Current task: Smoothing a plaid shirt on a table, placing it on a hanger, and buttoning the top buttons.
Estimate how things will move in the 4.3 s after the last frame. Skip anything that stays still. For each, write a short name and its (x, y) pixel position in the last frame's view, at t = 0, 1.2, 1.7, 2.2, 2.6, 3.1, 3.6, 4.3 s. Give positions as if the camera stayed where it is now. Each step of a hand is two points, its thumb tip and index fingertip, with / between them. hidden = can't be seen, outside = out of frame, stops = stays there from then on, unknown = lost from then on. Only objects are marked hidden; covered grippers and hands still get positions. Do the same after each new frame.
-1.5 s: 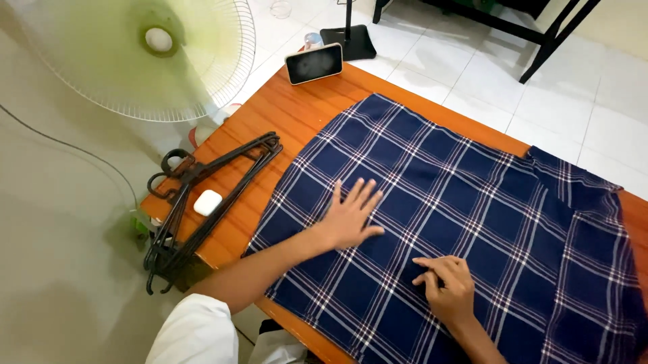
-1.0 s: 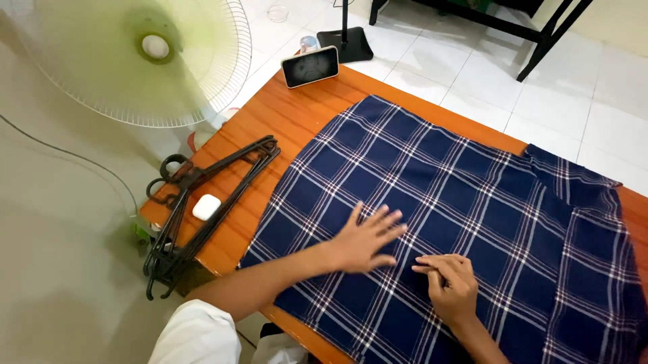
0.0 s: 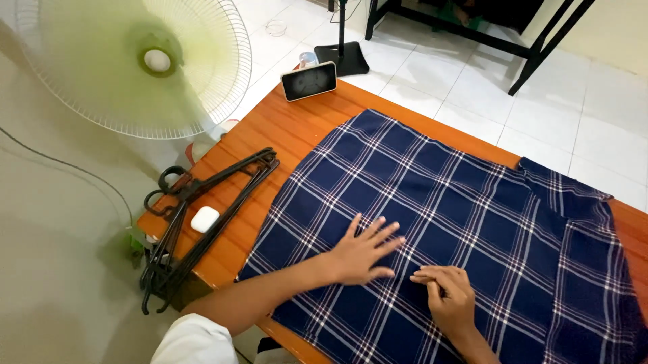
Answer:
left hand: (392, 274)/(402, 239) (393, 290)/(405, 251) (396, 300)/(406, 258) (393, 282)/(399, 241) stops

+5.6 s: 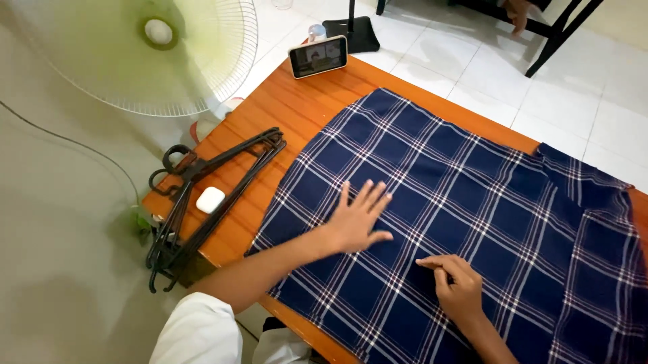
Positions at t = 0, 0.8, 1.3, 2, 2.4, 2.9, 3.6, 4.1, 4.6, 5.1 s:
left hand: (391, 236)/(387, 193) (398, 262)/(403, 219) (398, 262)/(403, 220) (397, 263)/(403, 219) (398, 262)/(403, 219) (398, 262)/(402, 219) (397, 262)/(402, 219) (384, 220)/(380, 182) (359, 181)/(349, 152) (398, 258)/(403, 215)

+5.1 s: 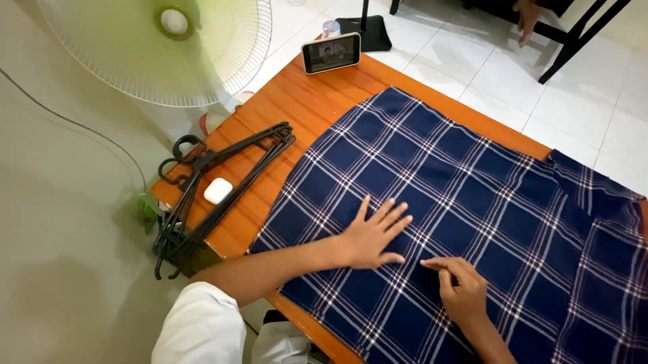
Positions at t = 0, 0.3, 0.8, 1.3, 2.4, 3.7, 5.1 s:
left hand: (402, 258)/(408, 215) (401, 262)/(410, 221) (401, 262)/(409, 221) (402, 261)/(410, 221) (400, 254)/(412, 220) (395, 235)/(400, 198) (397, 237)/(401, 202)

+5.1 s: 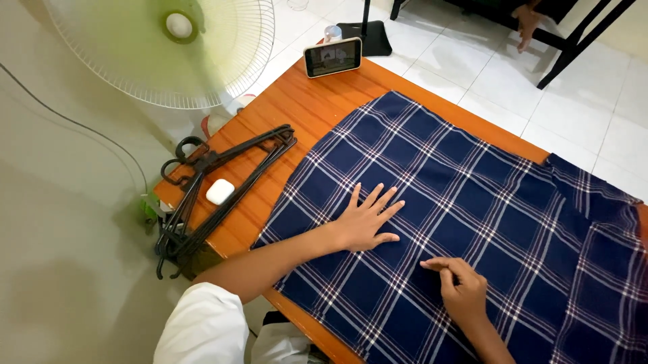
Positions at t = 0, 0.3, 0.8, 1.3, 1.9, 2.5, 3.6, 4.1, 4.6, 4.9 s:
left hand: (396, 238)/(401, 203) (396, 237)/(402, 203) (367, 181)/(359, 152) (391, 223)/(392, 188) (406, 272)/(418, 235) (404, 265)/(415, 227) (402, 257)/(414, 224) (371, 187)/(368, 159) stops

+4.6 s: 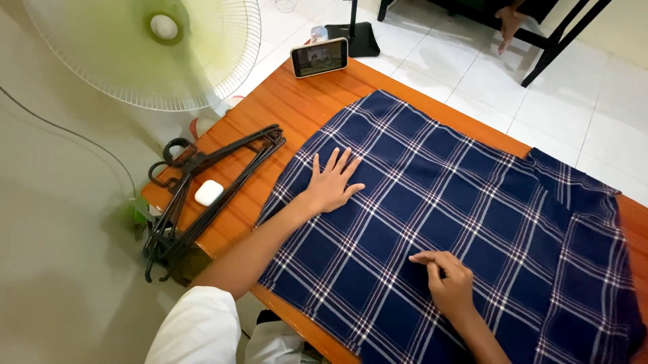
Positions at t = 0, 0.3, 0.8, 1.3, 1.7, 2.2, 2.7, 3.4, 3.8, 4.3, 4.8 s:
left hand: (362, 186)/(358, 158) (362, 186)/(358, 158) (362, 186)/(358, 158) (363, 186)/(359, 159) (372, 201)/(369, 171) (394, 256)/(405, 221) stops

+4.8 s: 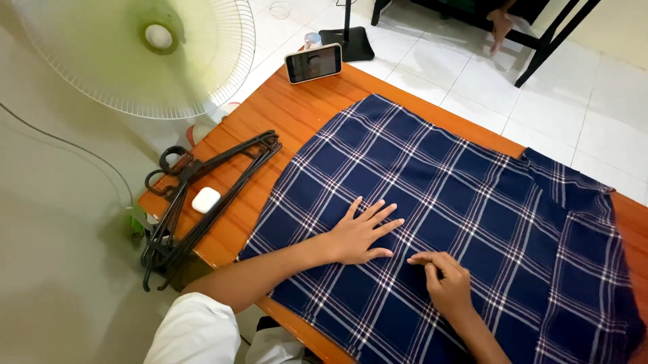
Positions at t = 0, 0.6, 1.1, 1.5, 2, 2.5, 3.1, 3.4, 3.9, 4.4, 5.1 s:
left hand: (390, 256)/(401, 221) (374, 215)/(373, 182) (393, 268)/(403, 229) (375, 215)/(373, 181) (396, 269)/(404, 229) (385, 230)/(387, 196) (375, 211)/(370, 177) (390, 250)/(395, 214) (382, 230)/(383, 194) (395, 293)/(411, 249) (392, 269)/(405, 232)
right hand: (429, 259)/(418, 256) (428, 259)/(416, 257) (428, 258)/(417, 256) (428, 258)/(416, 256) (428, 259)/(417, 255) (428, 260)/(417, 256) (427, 258)/(415, 256) (426, 259)/(416, 256) (425, 257)/(416, 252) (406, 275)/(415, 252) (501, 324)/(542, 309)

